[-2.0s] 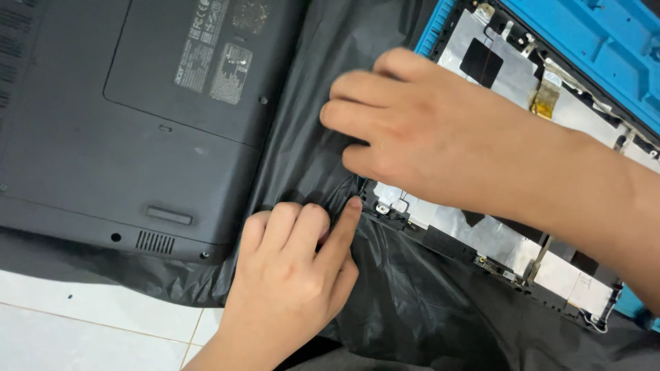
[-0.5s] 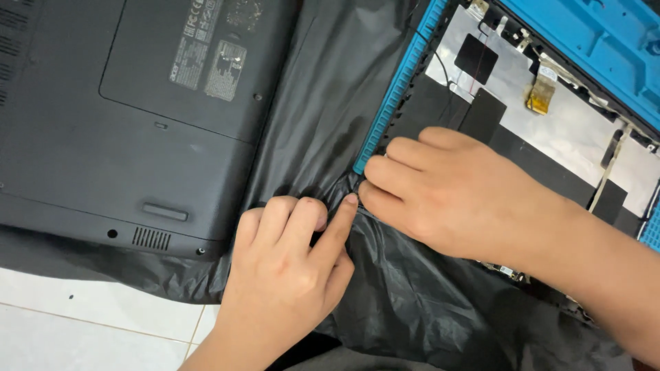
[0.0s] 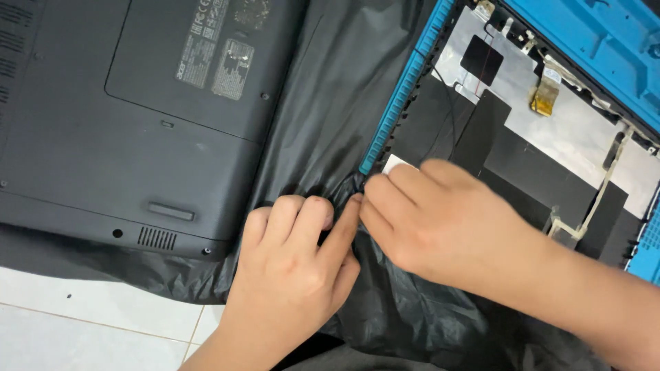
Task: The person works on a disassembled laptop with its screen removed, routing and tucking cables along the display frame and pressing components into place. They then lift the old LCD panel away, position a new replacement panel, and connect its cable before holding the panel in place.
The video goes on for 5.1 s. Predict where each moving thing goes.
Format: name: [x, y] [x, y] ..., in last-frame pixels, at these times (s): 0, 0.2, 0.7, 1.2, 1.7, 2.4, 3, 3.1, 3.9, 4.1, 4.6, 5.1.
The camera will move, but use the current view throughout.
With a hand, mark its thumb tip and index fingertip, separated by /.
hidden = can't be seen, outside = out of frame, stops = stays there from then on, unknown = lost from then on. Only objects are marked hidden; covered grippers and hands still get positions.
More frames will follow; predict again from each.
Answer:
thin black antenna cable: [450, 98] [467, 96] [483, 100] [480, 86] [483, 76] [487, 73] [505, 68] [508, 66] [533, 80] [533, 76] [527, 76] [520, 71]
left hand: [345, 246]/[355, 197] [347, 246]/[358, 198] [346, 246]/[356, 196] [349, 248]/[355, 195] [352, 250]/[358, 197] [357, 258]/[353, 195] [359, 246]/[362, 181] [364, 246]/[362, 180] [389, 214]/[372, 149] [386, 213]/[374, 162] stops
right hand: [393, 222]/[391, 211] [406, 220]/[383, 189] [399, 213]/[378, 193] [381, 188]/[388, 178] [381, 175]/[390, 165] [387, 160]/[405, 152] [391, 140]/[401, 129] [389, 139]/[400, 129] [404, 136]/[413, 123] [408, 134]/[412, 124] [404, 147]/[411, 136] [400, 145]/[403, 136]

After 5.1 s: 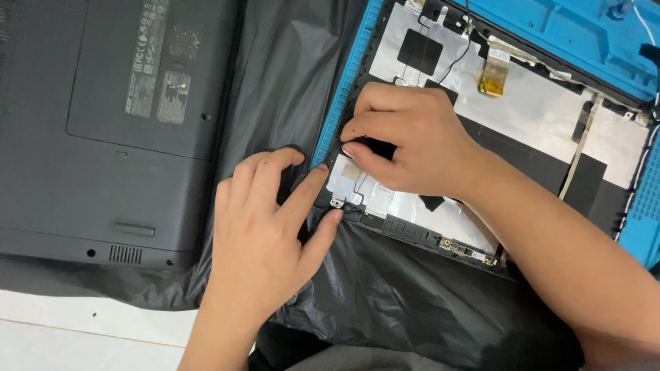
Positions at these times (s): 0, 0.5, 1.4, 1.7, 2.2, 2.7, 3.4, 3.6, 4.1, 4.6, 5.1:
thin black antenna cable: [457, 62] [451, 61] [428, 60] [419, 59] [416, 58] [420, 60] [423, 60] [426, 59] [438, 57] [447, 59] [463, 58]
left hand: [335, 213]/[321, 169] [335, 214]/[318, 169] [334, 212]/[319, 171] [333, 211]/[320, 172] [330, 210]/[325, 170] [330, 211]/[320, 172] [336, 212]/[320, 164] [335, 212]/[320, 164] [338, 214]/[323, 161] [352, 223]/[321, 151] [351, 222]/[314, 152]
right hand: [350, 149]/[350, 139] [345, 145]/[350, 139] [343, 164]/[345, 151] [348, 163]/[352, 160] [337, 158]/[341, 151] [334, 160]/[339, 151] [336, 152]/[339, 146] [337, 147]/[339, 141] [356, 143]/[355, 142] [341, 132]/[346, 125] [348, 124]/[355, 111]

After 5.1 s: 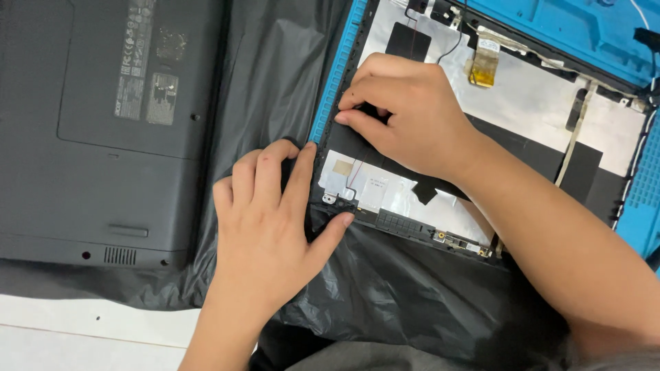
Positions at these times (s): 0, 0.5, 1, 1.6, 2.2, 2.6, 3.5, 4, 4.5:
thin black antenna cable: [451, 49] [465, 52] [471, 53] [461, 47] [467, 47] [465, 43] [470, 43] [458, 47] [460, 49]
left hand: [345, 216]/[306, 147] [344, 227]/[311, 154] [359, 185]/[336, 117] [350, 183]/[329, 117] [353, 178]/[338, 116] stops
right hand: [340, 119]/[346, 106] [348, 107]/[358, 95] [355, 108]/[371, 103] [369, 114]/[382, 112] [359, 93]/[369, 88] [357, 87]/[370, 82] [370, 82]/[375, 78] [360, 104]/[370, 103] [361, 107]/[372, 105]

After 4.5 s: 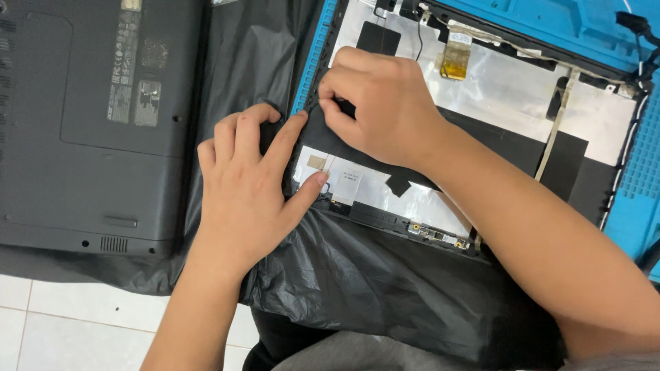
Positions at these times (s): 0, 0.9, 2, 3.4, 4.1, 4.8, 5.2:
thin black antenna cable: [421, 45] [421, 41] [421, 45] [419, 15] outside outside outside
left hand: [321, 176]/[298, 115] [323, 175]/[308, 119] [318, 176]/[298, 119] [327, 201]/[292, 115] [347, 159]/[308, 85] [344, 156]/[310, 76] [344, 152]/[313, 65]
right hand: [330, 106]/[339, 104] [319, 90]/[323, 81] [322, 102]/[328, 91] [336, 80]/[338, 75] [328, 72]/[332, 59] [337, 52]/[344, 49] [339, 55]/[344, 50]

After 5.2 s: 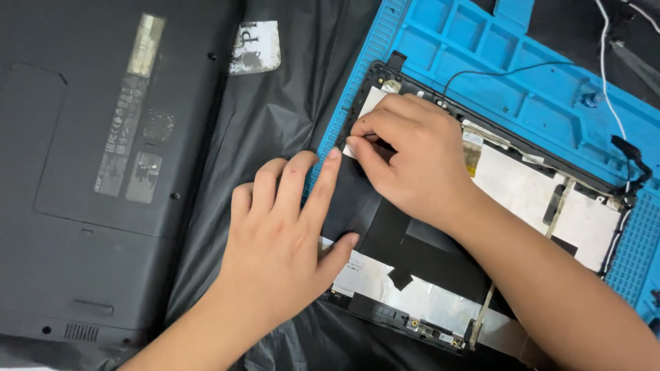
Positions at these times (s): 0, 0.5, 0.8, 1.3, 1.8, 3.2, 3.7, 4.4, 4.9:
thin black antenna cable: [445, 88] [450, 82] [451, 79] [453, 85] [451, 90] [470, 97] [475, 65] [494, 64] [497, 65]
left hand: [352, 240]/[331, 155] [358, 246]/[332, 162] [361, 211]/[328, 167] [355, 191]/[341, 133] [355, 193]/[341, 131] [387, 211]/[347, 129] [387, 219]/[340, 130] [384, 221]/[348, 131] [376, 242]/[359, 162]
right hand: [354, 142]/[360, 139] [353, 137]/[359, 133] [352, 133]/[366, 125] [358, 126]/[370, 126] [360, 128]/[374, 130] [363, 108]/[372, 104] [362, 97]/[371, 85] [371, 87]/[386, 77] [373, 82]/[398, 76]

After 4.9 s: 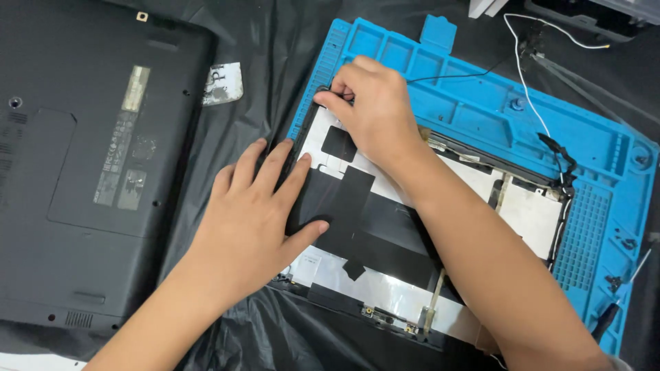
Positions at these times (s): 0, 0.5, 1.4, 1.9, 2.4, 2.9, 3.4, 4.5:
left hand: [321, 226]/[302, 159] [343, 166]/[316, 112] [350, 166]/[316, 105] [349, 166]/[317, 103] [349, 168]/[314, 100] [350, 165]/[313, 98] stops
right hand: [317, 99]/[337, 94] [318, 100]/[340, 95] [323, 88]/[331, 86] [326, 90]/[338, 93] [328, 99]/[322, 93] [337, 100]/[331, 90] [333, 100]/[333, 100] [335, 92]/[331, 89]

